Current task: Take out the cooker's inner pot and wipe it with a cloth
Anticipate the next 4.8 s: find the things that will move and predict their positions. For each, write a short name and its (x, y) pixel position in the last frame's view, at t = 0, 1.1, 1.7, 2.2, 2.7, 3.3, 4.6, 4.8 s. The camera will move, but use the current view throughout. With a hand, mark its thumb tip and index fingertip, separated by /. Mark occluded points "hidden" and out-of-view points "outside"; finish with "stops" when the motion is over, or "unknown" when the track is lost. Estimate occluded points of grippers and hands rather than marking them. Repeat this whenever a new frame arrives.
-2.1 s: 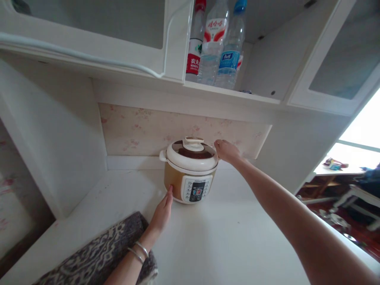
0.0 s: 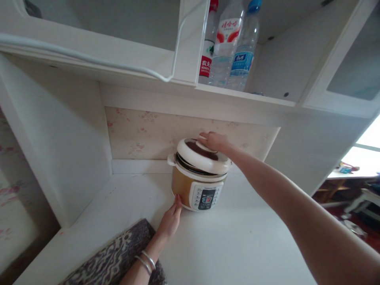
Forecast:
white and brown cooker lid: (204, 155) hidden (257, 184) (249, 188) (251, 190) (257, 191) stops
left hand: (181, 201)/(179, 195) (181, 202)/(181, 196) (182, 202)/(179, 195) (182, 202)/(178, 195) (185, 201)/(182, 195) (192, 201)/(191, 200) (194, 156)/(193, 157) (195, 150)/(192, 149)

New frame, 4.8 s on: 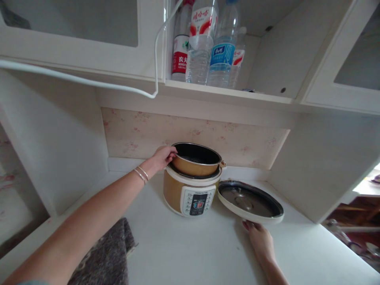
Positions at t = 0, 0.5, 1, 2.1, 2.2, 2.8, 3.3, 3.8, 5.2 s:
gold inner pot with black lining: (196, 161) (183, 138) (117, 153) (122, 184) (122, 185) (122, 188) stops
gray patterned cloth: (107, 257) (107, 257) (107, 257) outside outside outside outside outside outside
left hand: (178, 152)/(174, 151) (154, 126)/(146, 128) (78, 138)/(59, 138) unknown
right hand: (248, 221)/(245, 224) (248, 220)/(245, 223) (249, 225)/(249, 223) outside outside outside (175, 250)/(177, 246) (162, 243)/(164, 245) (158, 258)/(160, 274)

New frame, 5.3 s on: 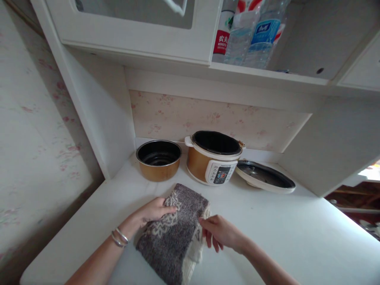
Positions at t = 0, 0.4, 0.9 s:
gray patterned cloth: (175, 232) (179, 221) (182, 213)
left hand: (178, 207)/(179, 208) (179, 195)/(182, 187) (170, 185)/(172, 181)
right hand: (199, 216)/(205, 236) (209, 206)/(199, 208) (194, 196)/(184, 198)

